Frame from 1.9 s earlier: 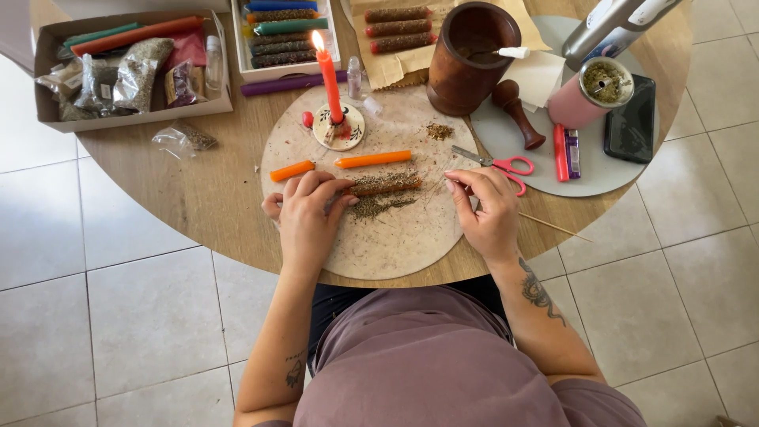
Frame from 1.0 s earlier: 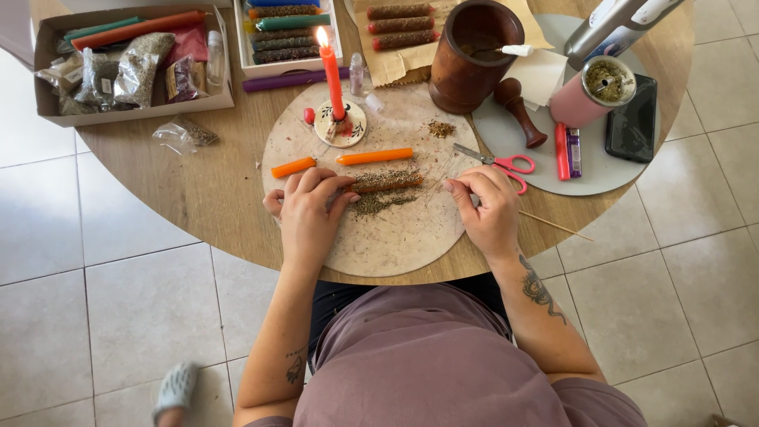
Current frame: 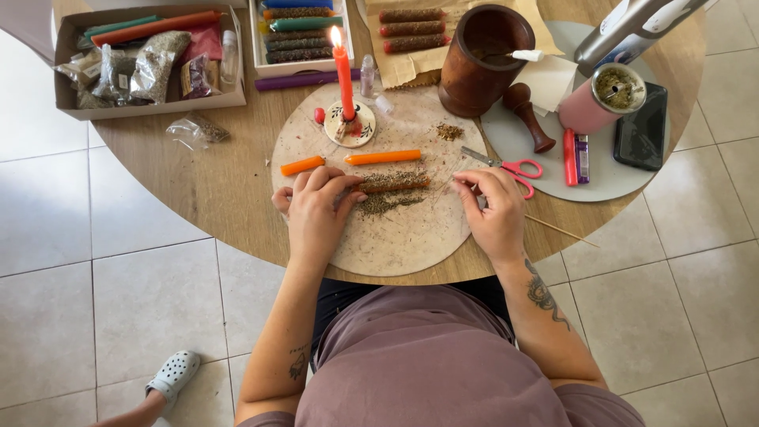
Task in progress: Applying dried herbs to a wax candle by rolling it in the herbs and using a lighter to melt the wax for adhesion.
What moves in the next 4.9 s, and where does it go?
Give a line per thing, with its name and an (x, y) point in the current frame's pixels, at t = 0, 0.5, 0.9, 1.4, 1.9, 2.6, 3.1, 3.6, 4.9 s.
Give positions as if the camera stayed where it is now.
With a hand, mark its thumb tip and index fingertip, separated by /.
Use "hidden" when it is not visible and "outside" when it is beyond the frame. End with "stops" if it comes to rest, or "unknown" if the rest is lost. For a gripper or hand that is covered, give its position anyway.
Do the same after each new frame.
left hand: (362, 192)/(358, 181) (357, 194)/(353, 185) (359, 195)/(351, 184) (363, 198)/(354, 186) (358, 192)/(350, 181) (303, 227)/(304, 212) (305, 229)/(307, 216) (302, 228)/(305, 221) (283, 226)/(297, 220)
right hand: (455, 178)/(456, 178) (399, 161)/(396, 146) (394, 158)/(394, 143) (398, 156)/(397, 144) (406, 161)/(405, 137) (527, 222)/(529, 249) (531, 224)/(530, 249) (531, 222)/(532, 250) (531, 226)/(536, 259)

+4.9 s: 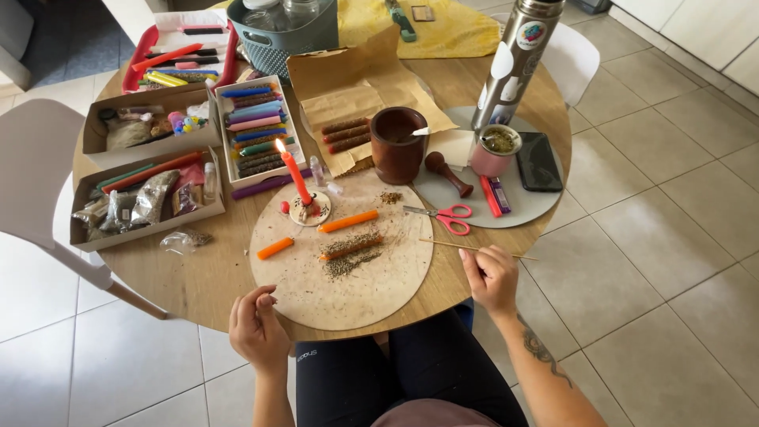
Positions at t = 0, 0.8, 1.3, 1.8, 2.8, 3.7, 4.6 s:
left hand: (260, 295)/(272, 290) (225, 328)/(235, 326) unknown
right hand: (463, 252)/(478, 279) (495, 259)/(499, 295) unknown

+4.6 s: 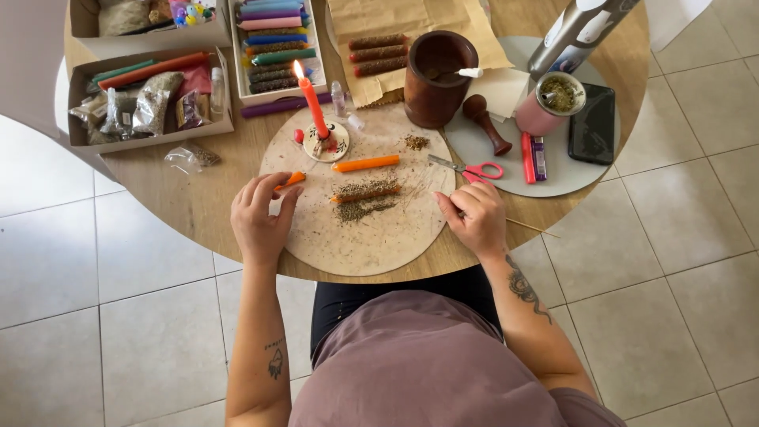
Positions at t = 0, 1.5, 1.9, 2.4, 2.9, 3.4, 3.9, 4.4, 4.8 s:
short orange candle: (288, 181) (328, 177) (325, 84) (310, 82) (319, 83) (347, 100) (322, 83) (315, 81) (354, 139)
left hand: (297, 184)/(287, 176) (339, 184)/(328, 174) (309, 187)/(293, 172) (312, 193)/(303, 185) (311, 192)/(304, 189) (307, 186)/(302, 183) (308, 187)/(302, 184) (309, 186)/(302, 183) (301, 188)/(299, 185)
right hand: (436, 194)/(458, 216) (331, 189)/(335, 173) (345, 93)/(342, 80) (334, 89)/(328, 77) (337, 92)/(335, 80) (358, 108)/(360, 94) (336, 90)/(332, 77) (326, 90)/(327, 78) (357, 155)/(363, 144)

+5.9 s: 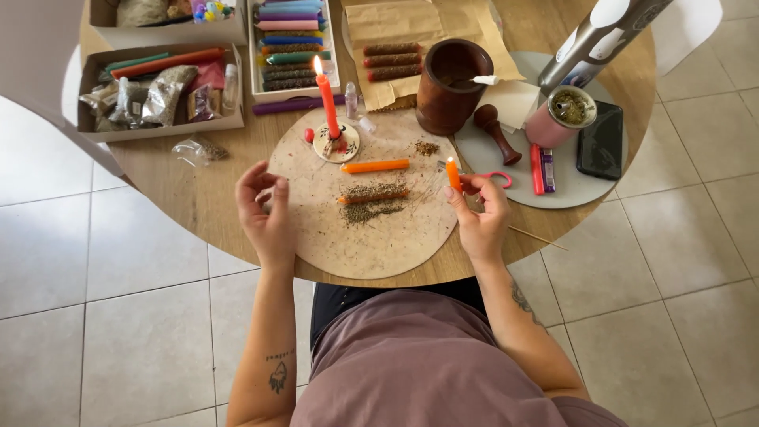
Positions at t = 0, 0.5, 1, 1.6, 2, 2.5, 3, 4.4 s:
short orange candle: (453, 177) (437, 185) (416, 175) stops
left hand: (278, 179)/(261, 162) (338, 196)/(335, 189) stops
right hand: (443, 186)/(457, 179) (436, 190)/(446, 182) (428, 177)/(425, 169) (426, 175)/(421, 165) stops

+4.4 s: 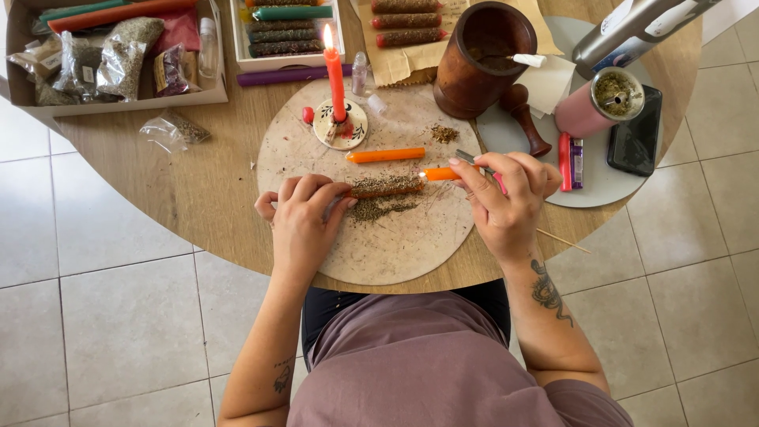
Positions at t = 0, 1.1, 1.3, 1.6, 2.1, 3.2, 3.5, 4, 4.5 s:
short orange candle: (444, 173) (442, 173) (441, 173) (439, 172) (437, 171) (433, 174) (432, 175) stops
right hand: (458, 175)/(455, 163) (454, 174)/(452, 163) (454, 174)/(451, 164) (450, 173)/(448, 163) (448, 174)/(445, 163) (446, 174)/(441, 164) (445, 175)/(440, 164) stops

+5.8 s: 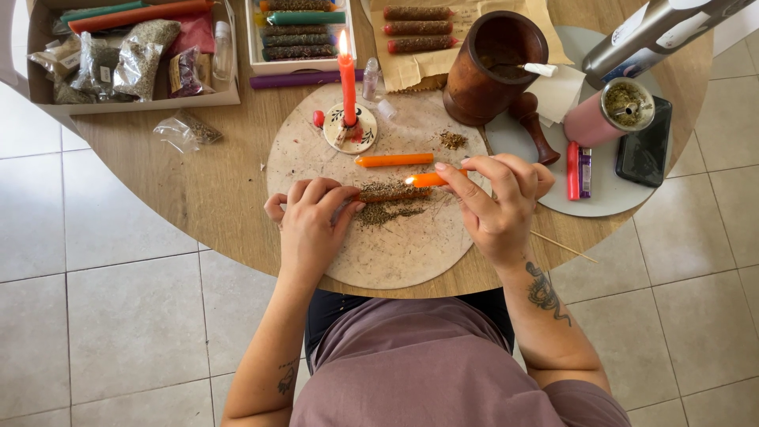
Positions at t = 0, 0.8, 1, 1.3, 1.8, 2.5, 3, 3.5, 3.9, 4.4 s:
short orange candle: (433, 179) (429, 178) (429, 178) (427, 178) (426, 177) (425, 176) (423, 174) stops
right hand: (446, 179)/(441, 169) (441, 178)/(436, 167) (441, 179)/(436, 167) (440, 178)/(434, 167) (439, 179)/(434, 168) (438, 176)/(431, 163) stops

